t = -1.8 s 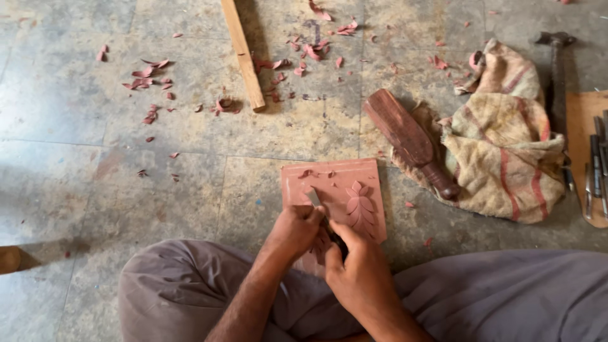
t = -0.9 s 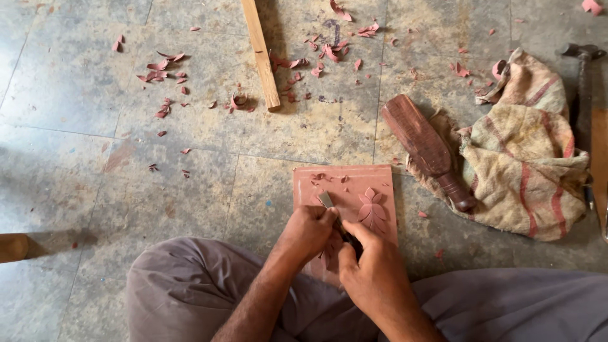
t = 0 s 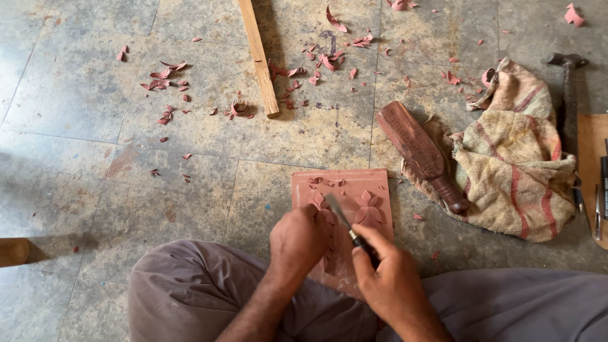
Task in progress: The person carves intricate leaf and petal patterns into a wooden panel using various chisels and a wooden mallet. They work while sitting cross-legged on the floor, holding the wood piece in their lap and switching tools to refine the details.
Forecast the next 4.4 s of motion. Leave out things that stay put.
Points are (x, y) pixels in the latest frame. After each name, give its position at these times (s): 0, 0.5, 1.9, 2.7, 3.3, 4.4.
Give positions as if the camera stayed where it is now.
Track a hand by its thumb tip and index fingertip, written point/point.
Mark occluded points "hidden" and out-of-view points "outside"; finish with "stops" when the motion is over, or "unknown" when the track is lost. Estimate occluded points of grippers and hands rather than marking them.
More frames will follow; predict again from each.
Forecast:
flat chisel with dark handle and brass ferrule: (352, 234) (338, 232) (426, 191) (456, 196) (419, 204) (380, 232)
left hand: (322, 211)/(320, 223) (336, 218)/(335, 237) (337, 204)/(316, 169) (322, 249)/(324, 198) (325, 220)/(329, 195) (277, 210)/(280, 204)
right hand: (357, 250)/(355, 227) (346, 251)/(346, 230) (428, 206)/(431, 181) (456, 213)/(461, 187) (418, 220)/(422, 196) (385, 241)/(381, 227)

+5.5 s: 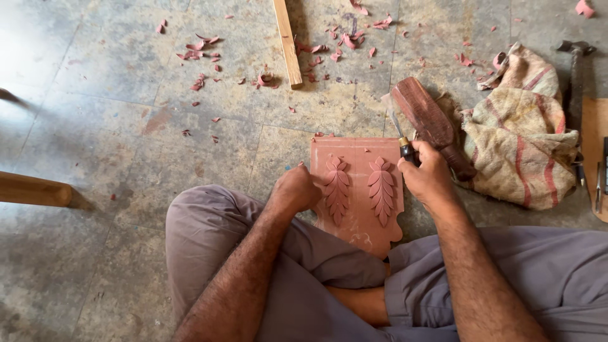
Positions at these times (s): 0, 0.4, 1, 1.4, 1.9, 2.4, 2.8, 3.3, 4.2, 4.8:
flat chisel with dark handle and brass ferrule: (404, 142) (413, 145) (416, 148) (376, 172) (358, 165) (346, 162) (343, 160) (344, 162) (344, 169) (341, 162)
left hand: (312, 192)/(307, 183) (314, 188)/(318, 178) (328, 178)/(328, 158) (300, 163)/(299, 143) (338, 185)/(349, 181) (337, 190)/(346, 180) (335, 189)/(342, 178) (337, 190)/(344, 182) (339, 197)/(341, 190) (339, 195)/(347, 190)
right hand: (399, 162)/(404, 147) (407, 163)/(415, 153) (412, 165)/(419, 157) (387, 183)/(383, 171) (363, 142)/(370, 137) (334, 124)/(343, 122) (313, 83)/(321, 102) (311, 92)/(326, 129) (313, 103)/(321, 127) (331, 86)/(330, 118)

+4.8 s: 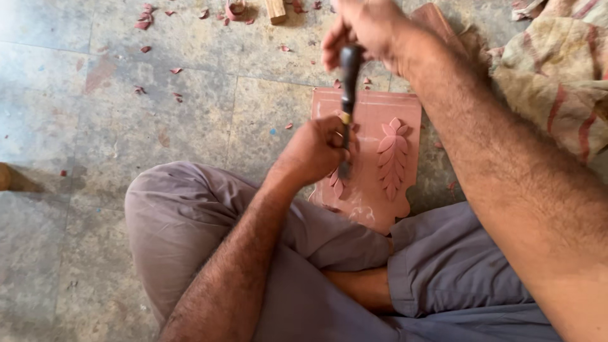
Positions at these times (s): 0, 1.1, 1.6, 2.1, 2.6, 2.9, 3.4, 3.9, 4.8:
flat chisel with dark handle and brass ferrule: (346, 117) (348, 117) (352, 124) (351, 133) (348, 127) (355, 143) (353, 104) (387, 114) (400, 114)
left hand: (344, 159)/(353, 152) (345, 152)/(350, 139) (345, 159)/(353, 146) (348, 163)/(350, 153) (347, 166)/(356, 150) (344, 173)/(346, 164) (354, 141)/(361, 126) (384, 151)/(389, 137) (396, 153)/(402, 135)
right hand: (333, 9)/(330, 57) outside/(323, 21) (308, 11)/(317, 68) (313, 60)/(328, 100) (318, 7)/(319, 56) (320, 74)/(331, 111) (458, 66)/(449, 92) (445, 30)/(442, 51) (366, 17)/(374, 65)

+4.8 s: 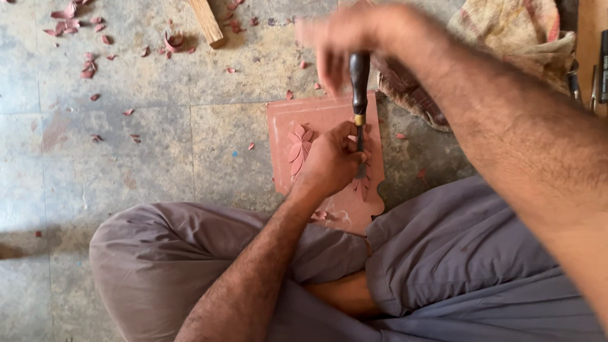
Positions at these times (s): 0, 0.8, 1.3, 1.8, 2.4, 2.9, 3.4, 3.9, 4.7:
flat chisel with dark handle and brass ferrule: (360, 119) (361, 131) (363, 130) (368, 133) (437, 126) (358, 171) (342, 186) (393, 85) (383, 96)
left hand: (364, 159)/(366, 139) (368, 163)/(371, 149) (366, 166)/(370, 152) (367, 169)/(370, 155) (305, 206)/(293, 194) (317, 205)/(319, 203) (285, 197)/(280, 193) (316, 210)/(299, 204) (242, 146)/(228, 149)
right hand: (301, 32)/(322, 77) (314, 67)/(332, 96) (317, 24)/(326, 70) (323, 61)/(337, 93) (450, 135)/(442, 137) (354, 204)/(372, 194) (356, 206)/(362, 198) (358, 126)/(364, 123) (356, 133)/(366, 135)

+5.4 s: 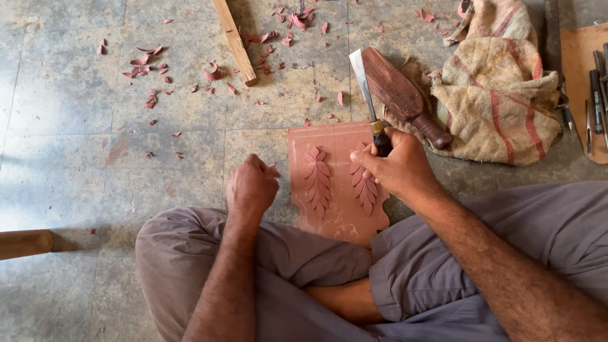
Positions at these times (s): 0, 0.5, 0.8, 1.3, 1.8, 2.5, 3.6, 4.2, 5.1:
flat chisel with dark handle and brass ferrule: (376, 123) (387, 108) (398, 102) (393, 99) (382, 110) (358, 148) (353, 129) (355, 144) (306, 156)
left hand: (277, 177)/(272, 180) (210, 179)/(190, 174) (233, 205)/(220, 211) (315, 200)/(293, 208) (317, 216)/(292, 211) (347, 162)/(346, 160) (303, 203)/(287, 204) (305, 220)/(287, 211) (309, 186)/(314, 163)
right hand: (355, 154)/(368, 157) (362, 142)/(375, 141) (368, 133)/(386, 134) (367, 133)/(383, 134) (363, 145)/(383, 145) (362, 136)/(374, 132) (338, 92)/(349, 85) (335, 106)/(349, 102) (274, 115)/(294, 112)

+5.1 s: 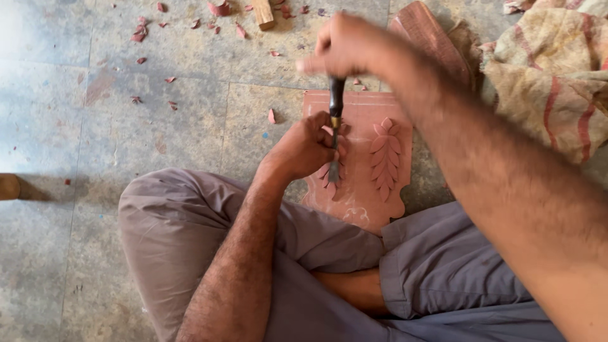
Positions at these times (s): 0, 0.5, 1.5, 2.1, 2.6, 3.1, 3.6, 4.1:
flat chisel with dark handle and brass ferrule: (335, 122) (337, 123) (340, 137) (380, 107) (391, 111) (393, 113) (394, 117) (391, 123)
left hand: (336, 156)/(343, 130) (335, 155)/(342, 133) (338, 165)/(344, 147) (382, 143)/(382, 127) (386, 147)/(391, 124) (385, 147)/(391, 127) (391, 152)/(396, 131) (387, 155)/(395, 126)
right hand: (304, 67)/(326, 66) (277, 27)/(300, 74) (288, 42)/(313, 101) outside/(352, 26) outside/(378, 7) outside/(349, 48) (347, 21)/(367, 75) (348, 33)/(361, 83)

